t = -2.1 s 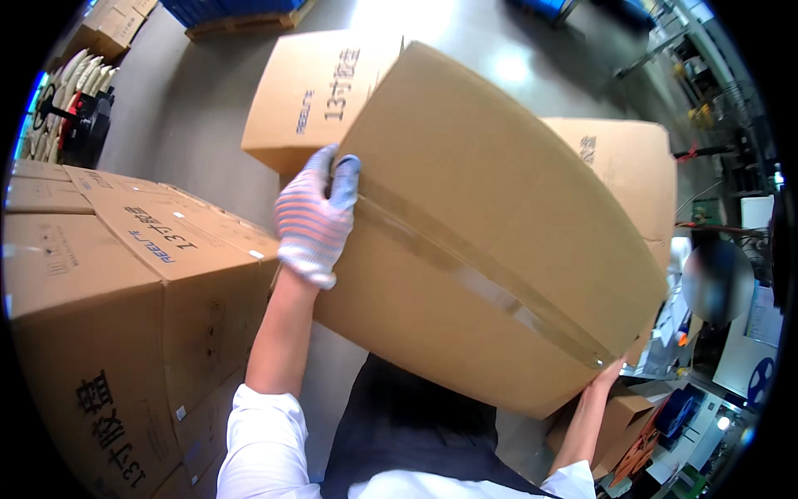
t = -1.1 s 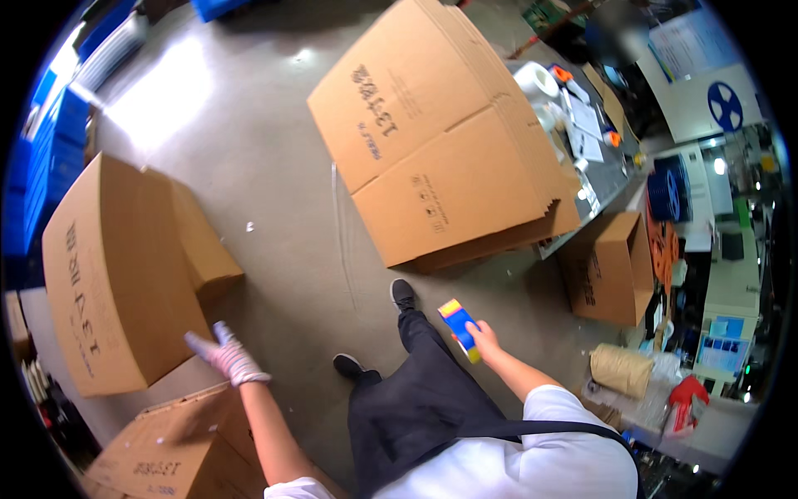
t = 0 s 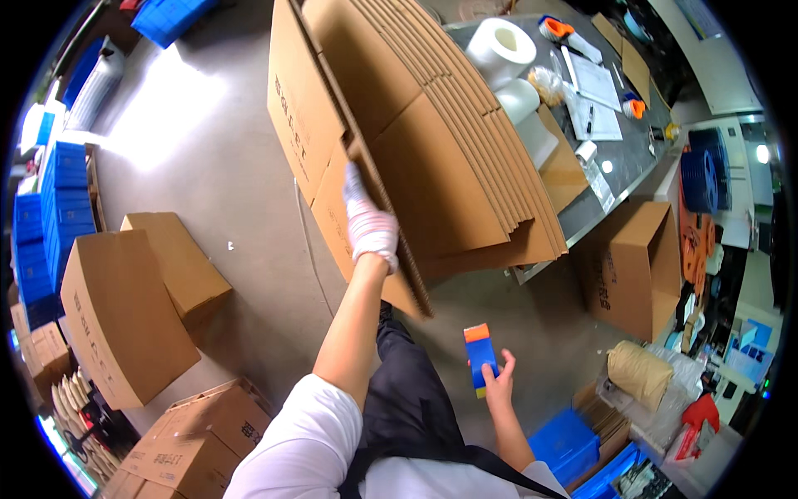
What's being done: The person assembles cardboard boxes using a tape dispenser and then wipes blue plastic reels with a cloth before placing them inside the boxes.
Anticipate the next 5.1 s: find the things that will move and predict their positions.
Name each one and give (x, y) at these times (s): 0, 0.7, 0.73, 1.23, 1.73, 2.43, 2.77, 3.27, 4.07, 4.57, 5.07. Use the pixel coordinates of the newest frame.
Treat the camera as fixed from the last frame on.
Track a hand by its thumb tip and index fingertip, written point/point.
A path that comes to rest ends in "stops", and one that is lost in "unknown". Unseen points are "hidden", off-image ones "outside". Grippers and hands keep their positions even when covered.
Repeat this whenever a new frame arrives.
printed cardboard box: (337, 156) (284, 320) (282, 325) (309, 359) (321, 372) (307, 393) (329, 353) (363, 353) (340, 376) (351, 357) (336, 372)
blue and orange tape dispenser: (480, 359) (257, 249) (256, 260) (330, 268) (438, 379) (408, 393) (327, 312) (442, 408) (376, 392) (334, 415) (339, 398)
left hand: (381, 211)/(346, 168) (295, 464)/(281, 446) (296, 465)/(281, 448) (281, 452)/(263, 444) (216, 395)/(210, 387) (238, 451)/(227, 442) (236, 383)/(228, 374) (240, 381)/(236, 374) (236, 369)/(240, 359) (255, 360)/(250, 358) (286, 387)/(301, 386)
right hand: (485, 366)/(499, 354) (226, 257)/(255, 232) (228, 264)/(255, 239) (305, 288)/(316, 248) (411, 395)/(419, 382) (435, 408)/(434, 378) (329, 309)/(336, 286) (456, 437)/(453, 388) (385, 389)/(388, 373) (339, 421)/(341, 396) (345, 406)/(355, 389)

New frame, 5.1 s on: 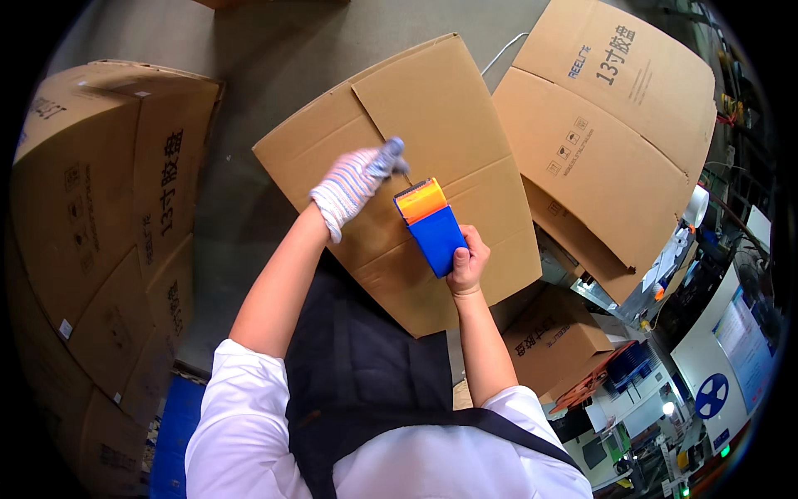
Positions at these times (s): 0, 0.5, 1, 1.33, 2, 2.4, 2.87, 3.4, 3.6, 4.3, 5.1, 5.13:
printed cardboard box: (405, 187) (401, 187) (403, 191) (388, 189) (401, 187) (384, 188) (370, 191) (341, 182) (338, 176) (335, 178) (336, 166) (341, 169)
blue and orange tape dispenser: (431, 226) (414, 202) (412, 186) (423, 188) (421, 183) (461, 283) (495, 353) (497, 340) (491, 338) (497, 295) (474, 294) (471, 304)
left hand: (402, 149)/(399, 165) (329, 27)/(320, 31) (358, 69)/(346, 53) (351, 104)/(358, 68) (342, 89)/(348, 69) (326, 72)/(336, 57) (346, 91)/(342, 54) (444, 271)/(463, 245) (438, 265)/(458, 242) (458, 292)/(474, 267) (294, 40)/(298, 46) (275, 43)/(281, 47)
right hand: (459, 247)/(450, 231) (422, 230)/(441, 218) (420, 216)/(438, 209) (416, 213)/(433, 209) (406, 207)/(426, 202) (437, 310)/(455, 287) (481, 370)/(494, 361) (477, 356)/(490, 345) (472, 355)/(480, 342) (475, 292)/(474, 300) (465, 288)/(454, 280) (461, 289)/(449, 281)

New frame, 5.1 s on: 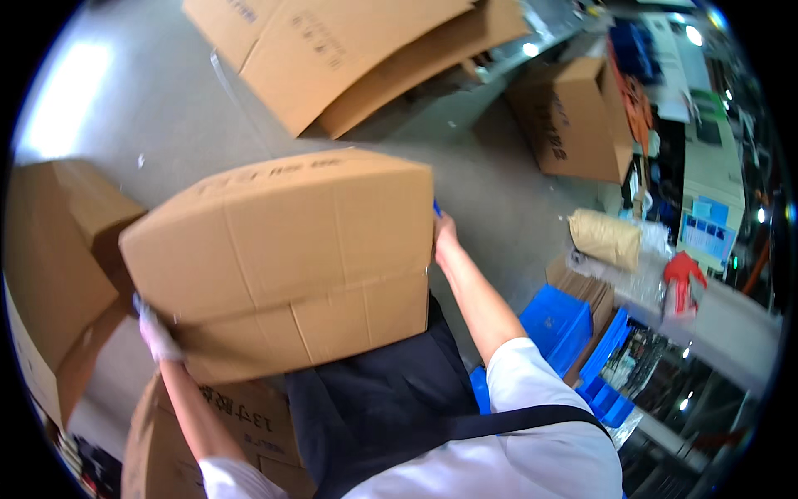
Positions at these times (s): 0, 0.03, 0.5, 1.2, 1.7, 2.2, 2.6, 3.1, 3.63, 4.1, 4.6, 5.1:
printed cardboard box: (287, 262) (289, 260) (481, 215) (552, 144) (552, 144) (552, 144) (552, 144) (552, 144) (544, 141) (519, 153) (517, 207) (542, 189)
open cardboard box: (574, 119) (574, 119) (574, 119) (574, 119) (574, 119) (574, 119) (574, 119) (574, 119) (574, 119) (574, 119) (597, 128) (590, 125)
blue and orange tape dispenser: (436, 210) (444, 219) (485, 261) (532, 314) outside outside stops
left hand: (144, 291)/(153, 282) (142, 305)/(151, 295) (373, 293)/(366, 248) (290, 346)/(284, 349) (314, 246)/(315, 240) (314, 160)/(316, 166) (425, 186)/(414, 184) (543, 220)/(534, 215) (575, 211)/(562, 204) (562, 207)/(550, 217) (569, 236)/(560, 242) (576, 136)/(563, 127)
right hand: (440, 207)/(427, 212) (436, 213)/(425, 219) (634, 327)/(630, 314) (516, 311)/(511, 307) (464, 21)/(483, 2) (517, 255)/(520, 249) (471, 367)/(467, 366) (543, 323)/(538, 320) (599, 293)/(594, 292) (629, 219)/(626, 214) (609, 167)/(598, 170) (603, 178)/(598, 177)

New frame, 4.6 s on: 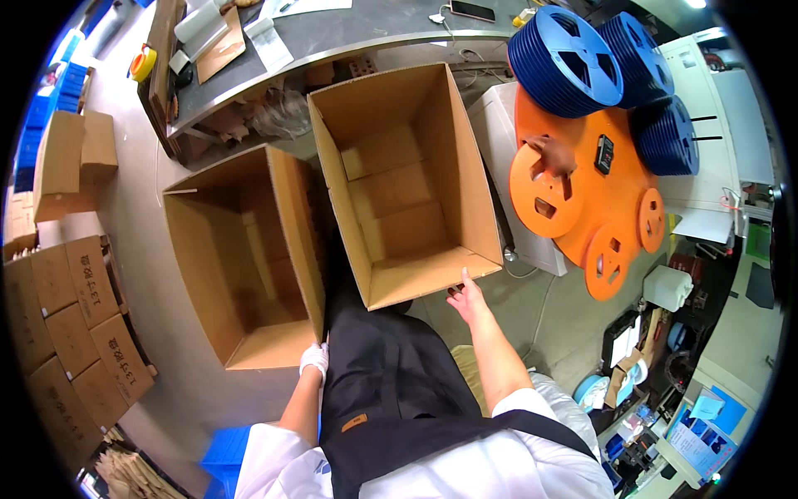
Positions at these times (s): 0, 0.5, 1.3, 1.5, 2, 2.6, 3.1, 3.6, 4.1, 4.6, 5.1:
open cardboard box: (403, 185) (406, 179) (401, 128) (408, 113) (408, 113) (410, 120) (405, 127) stops
brown cloth: (552, 155) (552, 155) (552, 155) (552, 155) (552, 155) (552, 155) (556, 179) (650, 190) (664, 228) (591, 212) (555, 238)
stack of blue plastic reels: (565, 62) (565, 62) (565, 62) (565, 62) (556, 88) (638, 117) (627, 278) (664, 242) (663, 224) (652, 208) (641, 212)
blue plastic reel: hidden hidden hidden hidden hidden hidden (614, 286) (665, 239) (690, 213) (702, 197) (679, 185)
left hand: (324, 337)/(316, 339) (346, 193)/(338, 179) (323, 158)/(297, 146) (301, 218)/(273, 202) (373, 291)/(349, 270) (421, 228)/(414, 213) (543, 187)/(547, 167) (624, 206)/(626, 184) (622, 250)/(643, 222) (549, 252)/(580, 226) (507, 249)/(525, 232)
right hand: (466, 270)/(463, 274) (462, 290)/(462, 288) (476, 230)/(494, 223) (543, 124)/(564, 101) (515, 132)/(519, 113) (629, 160)/(618, 150) (647, 341)/(632, 331) (686, 327)/(675, 302) (697, 310)/(681, 279) (720, 266)/(702, 234) (696, 216)/(668, 192)

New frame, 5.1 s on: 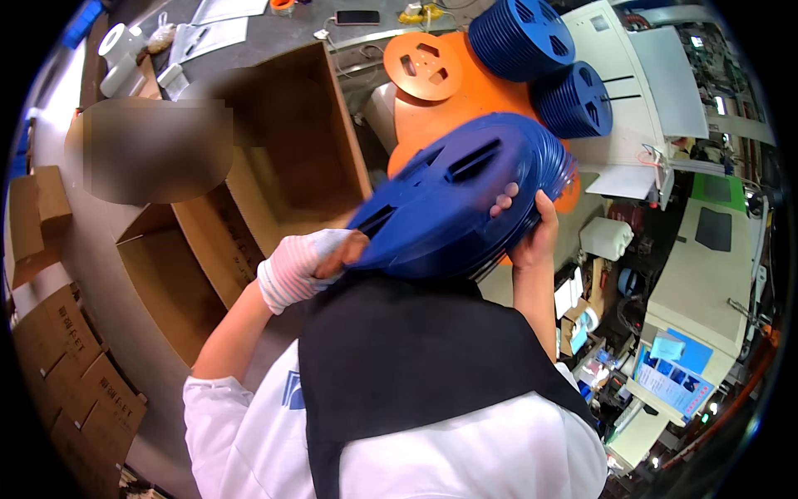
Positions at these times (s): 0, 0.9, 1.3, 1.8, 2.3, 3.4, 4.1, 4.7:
brown cloth: (343, 253) (266, 209) (307, 168) (416, 129) (382, 196) (263, 217) (312, 207) (288, 188)
stack of blue plastic reels: (480, 197) (472, 208) (475, 205) (463, 190) (464, 196) (459, 203) (435, 253) (422, 237)
blue plastic reel: (436, 197) (281, 181) (327, 178) (311, 186) (311, 186) (311, 186) (311, 186) (280, 172)
blue plastic reel: hidden (460, 202) (465, 200) (461, 186) (458, 193) (282, 171) (311, 204) (297, 181)
blue plastic reel: hidden hidden hidden hidden hidden (428, 185) (430, 251) (421, 241)
left hand: (338, 256)/(350, 240) (278, 207)/(276, 201) (314, 171)/(315, 171) (444, 200)/(448, 156) (369, 262)/(393, 229) (256, 241)/(258, 227) (305, 226)/(311, 229) (300, 196)/(296, 202)
right hand: (544, 192)/(516, 171) (532, 229)/(514, 205) (537, 243)/(514, 218) (563, 242)/(535, 227) (556, 214)/(531, 201) (531, 208)/(508, 196) (495, 281)/(475, 273) (485, 273)/(462, 266)

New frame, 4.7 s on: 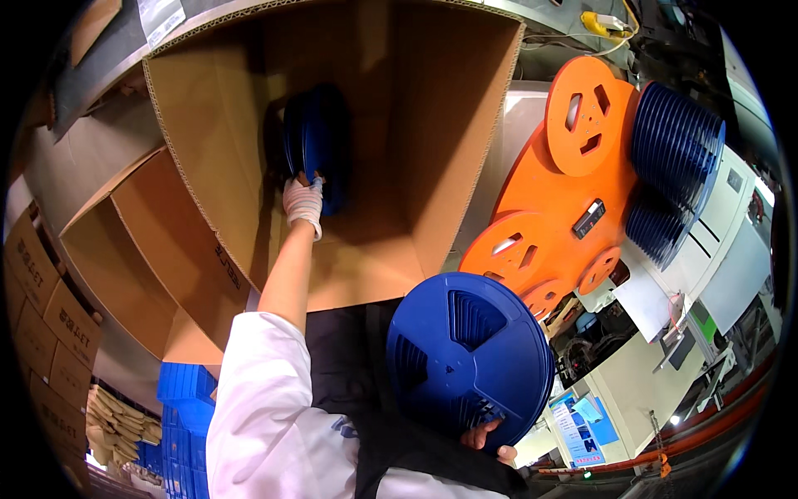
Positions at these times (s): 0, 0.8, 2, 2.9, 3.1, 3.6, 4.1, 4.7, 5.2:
brown cloth: (307, 180) (409, 228) (451, 342) (302, 251) (279, 217) (534, 323) (493, 356) (406, 371) (300, 334)
stack of blue plastic reels: (470, 364) (507, 362) (550, 404) (525, 368) (529, 380) (538, 393) (533, 408) (538, 404) (522, 378)
blue plastic reel: (319, 147) (291, 173) (291, 173) hidden hidden hidden hidden hidden hidden
blue plastic reel: (466, 363) (514, 379) (552, 415) (317, 220) (317, 187) (306, 315) (306, 315) (306, 315) hidden
blue plastic reel: hidden hidden hidden (520, 360) (526, 373) (537, 391) (529, 406) (475, 355) (347, 281)
left hand: (318, 175)/(309, 176) (397, 279)/(411, 242) (419, 374)/(459, 368) (294, 248)/(293, 241) (287, 219)/(282, 203) (506, 374)/(540, 350) (432, 401)/(468, 386) (380, 387)/(402, 374) (287, 345)/(288, 325)
right hand: (508, 446)/(493, 421) (568, 431)/(553, 422) (600, 421)/(590, 412) (556, 396)/(549, 374) (552, 413)/(553, 391) (572, 451)/(569, 436) (564, 456)/(562, 437) (597, 415)/(584, 397) (570, 396)/(560, 382)

